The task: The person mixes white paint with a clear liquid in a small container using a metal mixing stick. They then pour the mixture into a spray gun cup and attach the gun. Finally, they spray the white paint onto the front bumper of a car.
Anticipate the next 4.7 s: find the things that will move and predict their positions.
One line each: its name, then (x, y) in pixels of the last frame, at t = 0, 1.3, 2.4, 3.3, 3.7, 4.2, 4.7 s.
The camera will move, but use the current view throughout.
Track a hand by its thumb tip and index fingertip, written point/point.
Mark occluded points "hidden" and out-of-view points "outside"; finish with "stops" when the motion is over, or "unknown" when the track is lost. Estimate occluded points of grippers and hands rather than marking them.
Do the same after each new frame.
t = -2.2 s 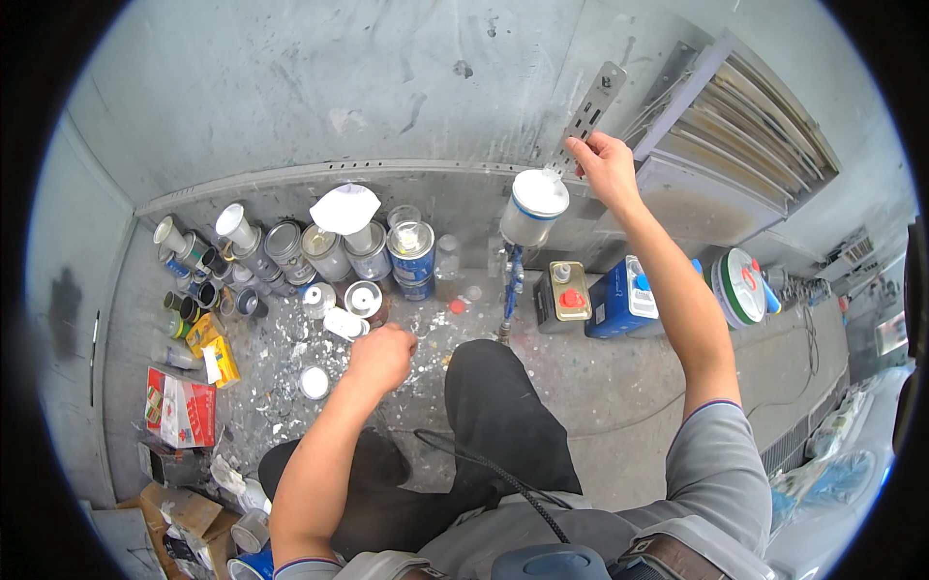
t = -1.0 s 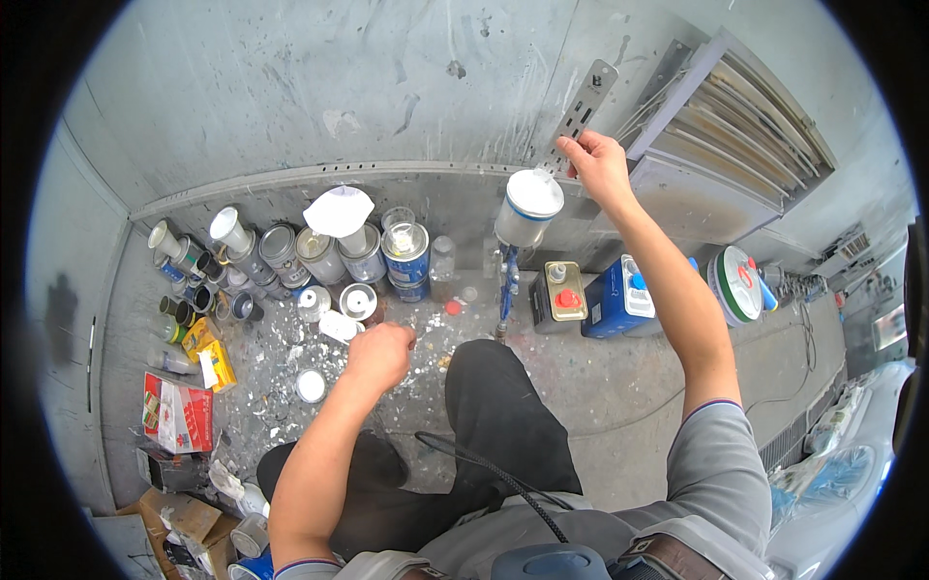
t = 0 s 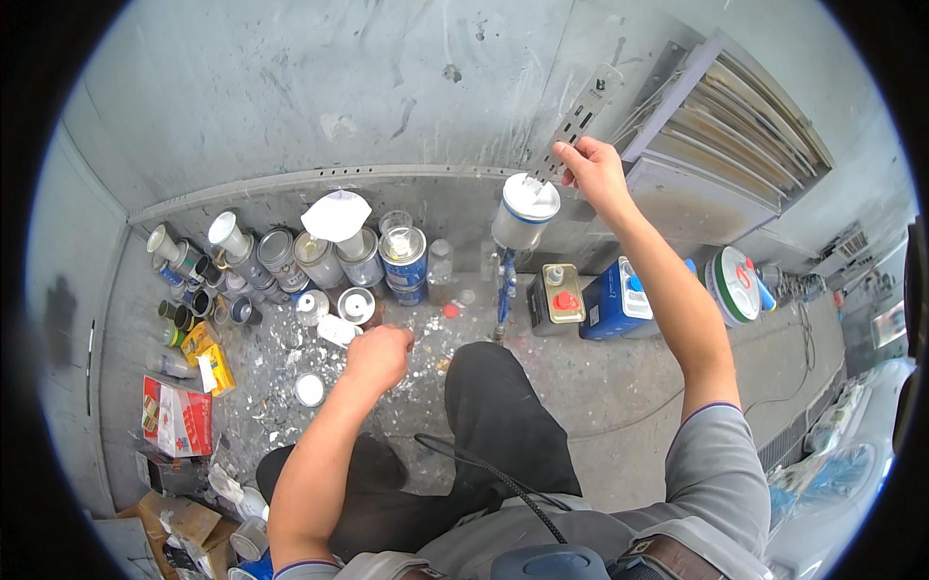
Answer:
slotted metal mixing stick: (572, 128) (582, 122) (578, 119) (571, 129) (574, 129) (586, 128) (608, 125)
right hand: (557, 147)/(561, 162) (561, 145)/(566, 160) (558, 143)/(565, 159) (556, 155)/(563, 169) (558, 154)/(564, 167) (569, 147)/(572, 161) (592, 127)/(597, 143)

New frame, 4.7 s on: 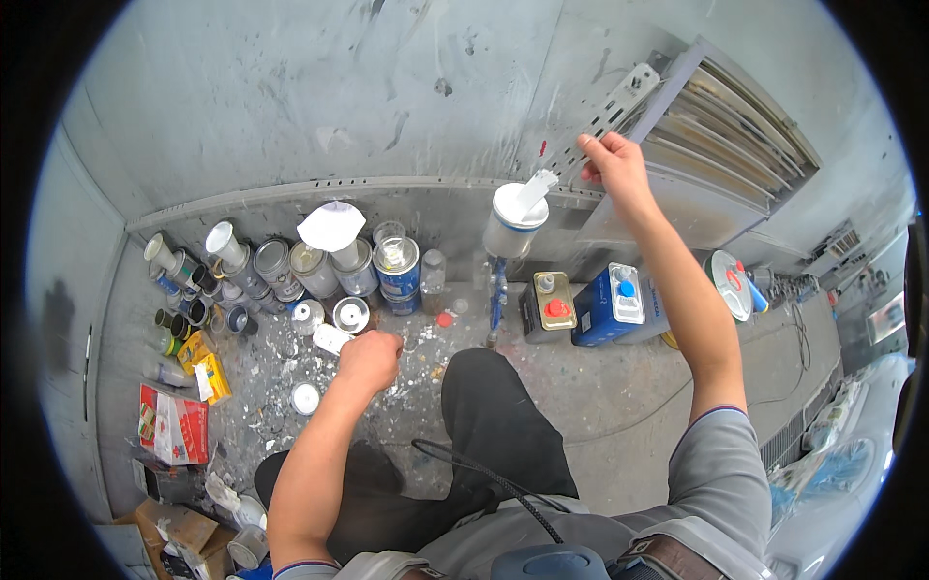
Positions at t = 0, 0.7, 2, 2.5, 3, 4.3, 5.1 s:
slotted metal mixing stick: (592, 135) (616, 77) (609, 64) (606, 78) (611, 114) (630, 166) (166, 413)
left hand: (389, 356)/(393, 357) (390, 358)/(393, 358) (389, 367)/(393, 366) (387, 369)/(391, 367) (380, 386)/(385, 387) (285, 496)/(286, 486) (267, 527)/(266, 522)
right hand: (577, 137)/(582, 153) (621, 66)/(623, 84) (624, 36)/(629, 60) (618, 51)/(624, 74) (616, 102)/(615, 122) (655, 162)/(649, 171) (171, 397)/(172, 388)

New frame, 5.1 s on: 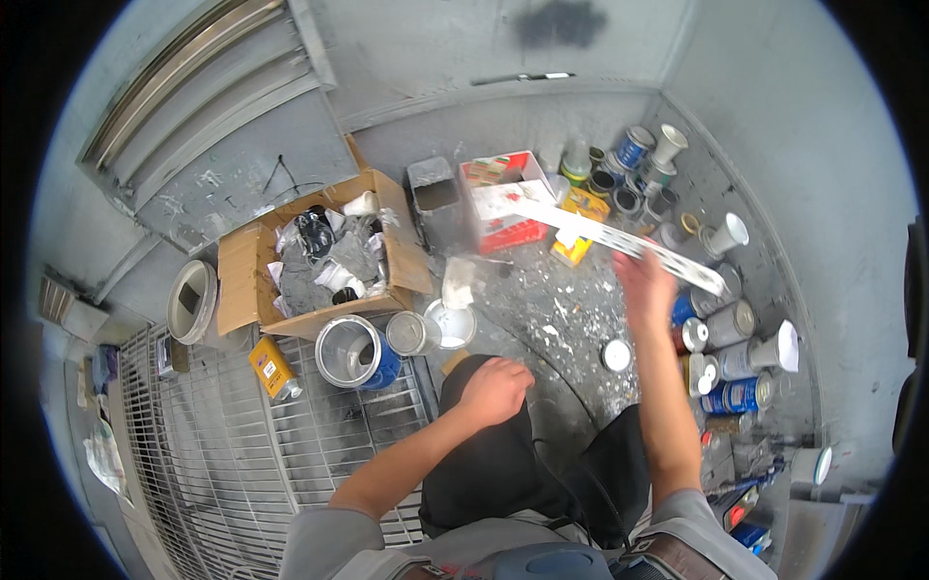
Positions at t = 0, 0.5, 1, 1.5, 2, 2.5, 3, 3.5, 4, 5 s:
slotted metal mixing stick: (610, 236) (534, 183) hidden hidden hidden hidden hidden hidden hidden hidden
round white cup lid: (617, 355) (617, 355) (617, 355) (616, 362) (721, 449) (821, 441) (824, 461) (822, 461) (820, 460) (824, 477)
paint-stained air hose: (699, 487) (699, 487) (699, 487) (699, 487) (678, 493) (675, 488) (701, 484) (699, 486) hidden hidden
left hand: (522, 388)/(527, 385) (497, 380)/(502, 378) (585, 367)/(594, 359) (609, 374)/(615, 346) (722, 429)/(719, 445) (825, 441)/(824, 437) (816, 471)/(836, 453) (812, 481)/(827, 453) (825, 477)/(832, 454) (813, 485)/(828, 483)
right hand: (650, 252)/(643, 242) (499, 147)/(500, 144) (666, 481)/(672, 473) (720, 506)/(732, 502) (755, 463)/(766, 468) (754, 459)/(765, 463) (755, 457)/(767, 462) (754, 458)/(767, 464) (755, 458)/(769, 464) (747, 475)/(767, 476)

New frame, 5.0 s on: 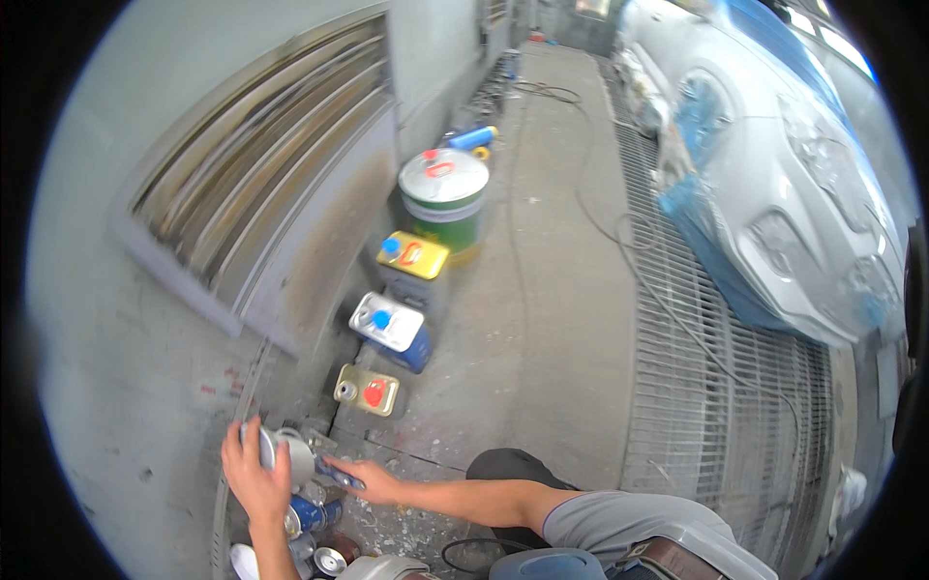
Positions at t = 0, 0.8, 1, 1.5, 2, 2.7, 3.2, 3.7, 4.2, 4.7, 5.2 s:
blue spray gun with white cup: (312, 465) hidden hidden hidden outside outside outside (623, 1) (623, 61) stops
round white cup lid: (261, 447) hidden hidden hidden hidden outside outside outside (637, 61) stops
paint-stained air hose: hidden hidden outside outside outside outside outside (588, 22) (580, 68) (597, 65) (600, 65)
left hand: (283, 450)/(256, 420) outside (712, 98)/(690, 99) (534, 81)/(531, 86) outside outside outside (578, 27)/(579, 28) (596, 67)/(596, 69) (603, 56)/(606, 57) (608, 65)/(609, 65)

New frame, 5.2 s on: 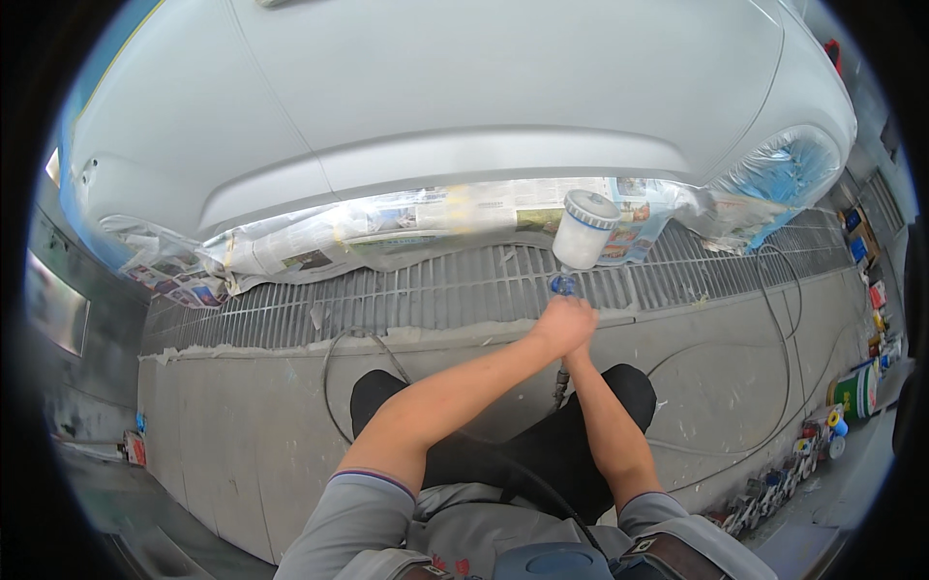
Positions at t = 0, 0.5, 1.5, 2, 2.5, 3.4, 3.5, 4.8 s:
blue spray gun with white cup: (570, 268) (569, 270) (600, 260) (686, 264) (614, 256) (608, 272) (600, 272) (637, 263)
round white cup lid: (591, 207) (587, 209) (655, 205) (738, 221) (642, 210) (629, 220) (621, 219) (674, 225)
paint-stained air hose: (385, 352) (386, 354) (482, 434) (493, 384) (512, 399) (513, 413) (502, 418) (558, 385)
left hand: (580, 325)/(579, 321) (580, 327)/(577, 322) (457, 395)/(451, 380) (386, 374)/(381, 365) (423, 398)/(418, 388) (417, 394)/(416, 383) (418, 394)/(416, 383) (485, 391)/(480, 381)
right hand: (571, 308)/(563, 309) (567, 307)/(561, 309) (579, 299)/(578, 303) (657, 288)/(652, 295) (602, 283)/(606, 277) (590, 302)/(593, 311) (589, 303)/(591, 311) (629, 288)/(631, 281)

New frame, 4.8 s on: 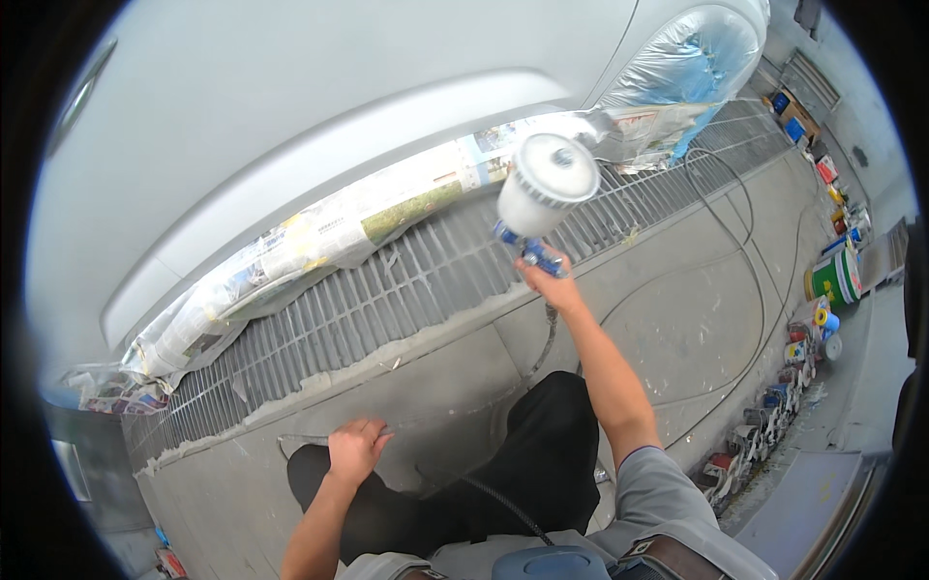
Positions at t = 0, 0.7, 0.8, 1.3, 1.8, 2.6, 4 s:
blue spray gun with white cup: (523, 229) (625, 166) (605, 165) (469, 210) (299, 275) (323, 235) (457, 155)
round white cup lid: (557, 167) (671, 121) (646, 118) (486, 140) (280, 213) (320, 155) (479, 67)
paint-stained air hose: (464, 410) (475, 356) (468, 362) (403, 414) (331, 443) (344, 435) (384, 414)
left hand: (391, 437)/(381, 429) (386, 423)/(374, 416) (380, 429)/(368, 422) (340, 465)/(326, 462) (315, 474)/(305, 473) (325, 454)/(310, 452) (327, 442)/(317, 437)
right hand: (520, 264)/(522, 254) (602, 192)/(605, 196) (584, 197)/(588, 198) (456, 245)/(467, 235) (303, 306)/(308, 292) (324, 275)/(330, 266) (447, 198)/(456, 191)

